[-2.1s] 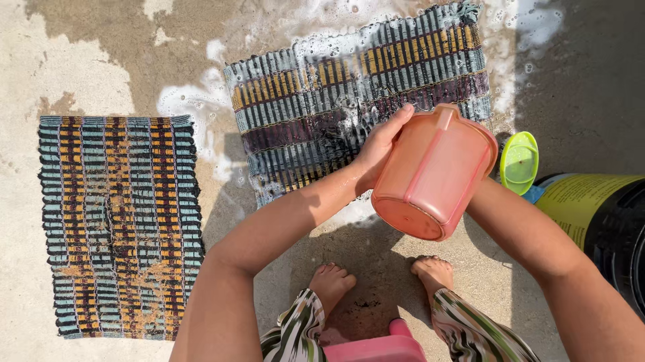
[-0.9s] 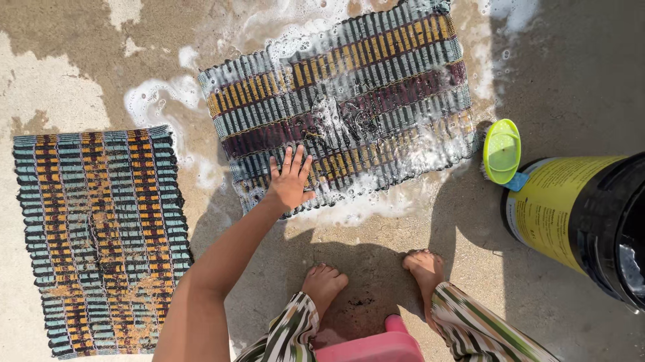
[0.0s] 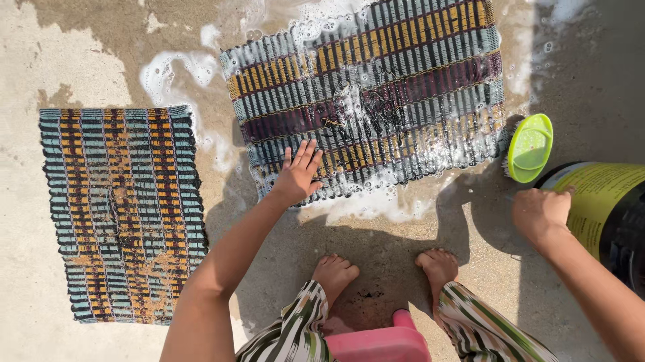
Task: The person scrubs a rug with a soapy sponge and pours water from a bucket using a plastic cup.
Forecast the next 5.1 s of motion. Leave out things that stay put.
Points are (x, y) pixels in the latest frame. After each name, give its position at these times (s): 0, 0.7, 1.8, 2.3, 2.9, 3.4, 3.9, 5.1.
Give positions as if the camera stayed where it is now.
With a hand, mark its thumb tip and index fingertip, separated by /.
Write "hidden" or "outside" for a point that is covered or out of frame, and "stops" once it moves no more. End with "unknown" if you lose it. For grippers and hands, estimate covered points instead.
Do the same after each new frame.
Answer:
blue soap bar: hidden (281, 133) hidden (289, 144) hidden hidden (311, 148) hidden
left hand: (321, 184)/(317, 149) (296, 176)/(279, 153) (276, 174)/(268, 157) (277, 173)/(269, 154) stops
right hand: (525, 203)/(530, 204) (289, 149)/(277, 127) (287, 154)/(272, 137) (312, 179)/(294, 162) (304, 128)/(298, 106) (310, 180)/(294, 162) (307, 165)/(303, 146) (253, 88)/(243, 68)

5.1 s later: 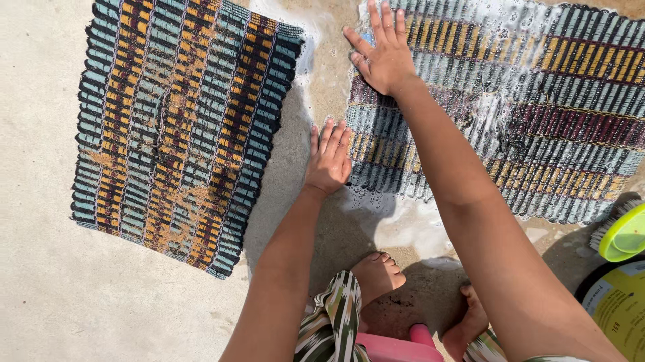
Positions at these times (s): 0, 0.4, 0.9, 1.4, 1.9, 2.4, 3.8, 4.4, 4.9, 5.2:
blue soap bar: hidden hidden hidden (456, 154) hidden hidden (582, 199) (595, 194) (606, 189) (615, 209)
left hand: (345, 156)/(347, 129) (347, 158)/(351, 130) (345, 161)/(347, 134) (343, 160)/(346, 132) (343, 158)/(346, 129) (456, 196)/(487, 150) (449, 200)/(493, 158) (455, 200)/(495, 161) stops
right hand: (363, 49)/(362, 17) (523, 44)/(545, 21) (410, 188)/(408, 174) (445, 157)/(473, 144) (527, 125)/(550, 103) (510, 155)/(527, 131) (558, 189)/(581, 187) (592, 174)/(612, 161) (577, 191)/(609, 191) (594, 214)/(601, 213)

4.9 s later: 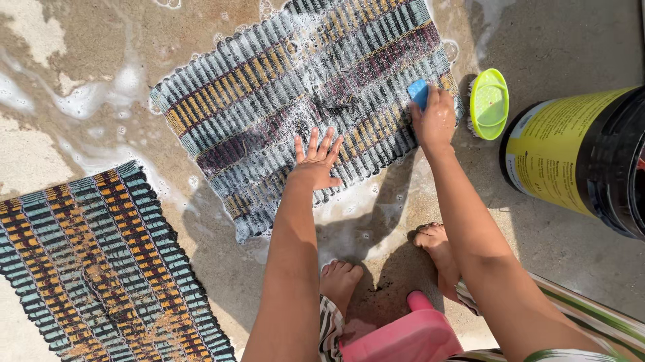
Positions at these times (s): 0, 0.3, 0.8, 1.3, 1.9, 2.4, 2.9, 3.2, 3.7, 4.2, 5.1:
blue soap bar: (418, 94) (441, 99) (498, 155) (489, 145) stops
lime green scrub brush: (489, 104) (489, 104) (489, 104) (489, 104) (417, 87) (231, 168) (259, 220) (211, 145) (241, 186) (265, 225) (278, 194)
left hand: (340, 185)/(341, 137) (339, 186)/(340, 138) (341, 174)/(336, 136) (363, 171)/(366, 144) (255, 216)/(225, 206) (257, 229)/(229, 211) (250, 228)/(219, 207) (255, 229)/(229, 204) (254, 229)/(228, 206) (251, 229)/(227, 205) (239, 230)/(224, 205)
right hand: (414, 106)/(430, 89) (443, 109)/(447, 104) (491, 157)/(494, 156) (483, 156)/(492, 169) (403, 111)/(416, 79) (240, 181)/(214, 175) (256, 224)/(231, 221) (215, 156)/(188, 144) (245, 194)/(220, 189) (264, 230)/(238, 225) (282, 201)/(256, 203)

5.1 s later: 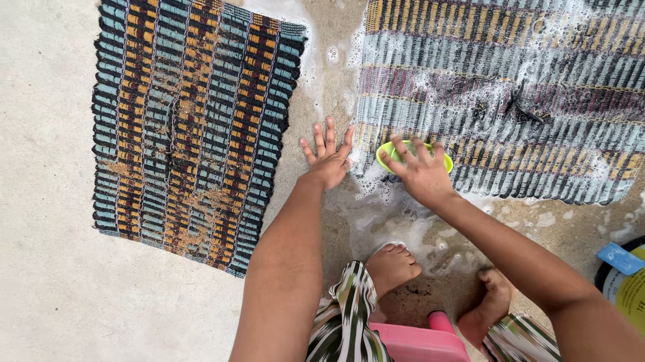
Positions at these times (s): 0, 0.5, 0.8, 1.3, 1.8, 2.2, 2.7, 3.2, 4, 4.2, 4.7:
lime green scrub brush: (414, 159) (376, 175) (532, 143) (472, 158) (399, 161) (438, 135) (511, 99) (407, 81) (387, 69) (392, 174) (393, 69)
left hand: (347, 159)/(352, 126) (349, 162)/(349, 128) (350, 161)/(350, 127) (351, 161)/(351, 127) (347, 163)/(351, 126) (352, 162)/(352, 128) (352, 163)/(353, 128) (351, 163)/(352, 129) (351, 161)/(351, 130) (349, 160)/(350, 127) (343, 175)/(351, 128)
right hand: (406, 166)/(385, 149) (375, 175)/(362, 156) (499, 157)/(523, 126) (455, 171)/(463, 139) (396, 167)/(380, 146) (431, 141)/(429, 111) (482, 107)/(499, 67) (393, 95)/(382, 65) (375, 87)/(359, 60) (378, 175)/(362, 155) (382, 89)/(367, 58)

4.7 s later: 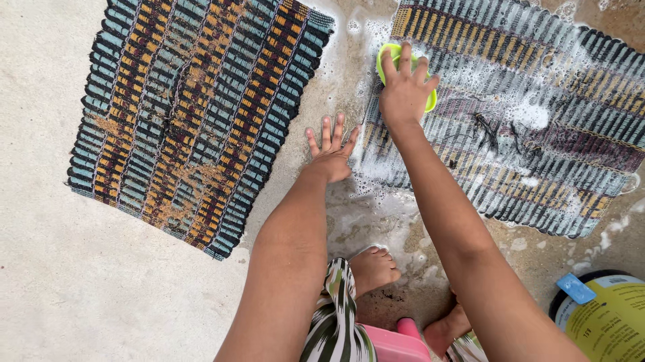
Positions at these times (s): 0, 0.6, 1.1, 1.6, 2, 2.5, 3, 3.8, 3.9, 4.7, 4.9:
lime green scrub brush: (406, 77) (407, 86) (392, 165) (392, 189) (448, 88) (432, 182) (446, 183) (460, 209) (463, 202) (449, 197) (478, 113)
left hand: (343, 173)/(357, 128) (350, 170)/(358, 126) (353, 166)/(357, 125) (358, 166)/(357, 127) (358, 163)/(356, 125) (379, 153)/(371, 119) (380, 152)/(378, 115) (382, 152)/(383, 119) stops
right hand: (393, 95)/(384, 63) (394, 102)/(386, 67) (381, 170)/(369, 146) (383, 186)/(370, 167) (433, 104)/(430, 70) (422, 183)/(414, 156) (434, 180)/(428, 155) (447, 202)/(444, 178) (449, 203)/(445, 177) (434, 202)/(430, 175) (465, 121)/(464, 88)

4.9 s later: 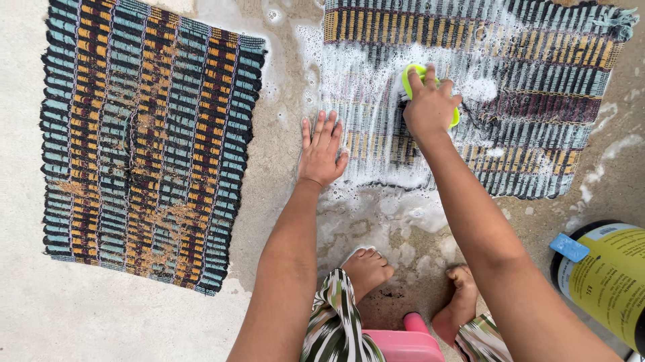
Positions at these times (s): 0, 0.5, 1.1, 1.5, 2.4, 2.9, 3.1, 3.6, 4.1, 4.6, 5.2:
lime green scrub brush: (430, 96) (404, 193) (407, 105) (387, 155) (371, 132) (371, 146) (366, 165) (368, 74) (359, 139) (357, 96) (357, 100)
left hand: (344, 153)/(340, 122) (345, 152)/(340, 121) (345, 152)/(341, 122) (342, 150)/(341, 121) (332, 142)/(328, 116) (325, 142)/(327, 115) (323, 141)/(328, 115) (315, 136)/(321, 109) (321, 130)/(320, 109) (316, 133)/(317, 107) (313, 131)/(314, 107)
right hand: (420, 106)/(412, 75) (392, 190)/(381, 167) (391, 117)/(385, 85) (376, 163)/(367, 136) (360, 137)/(347, 114) (362, 151)/(345, 128) (356, 170)/(341, 149) (356, 88)/(339, 59) (346, 149)/(333, 127) (345, 106)/(329, 79) (345, 108)/(328, 85)

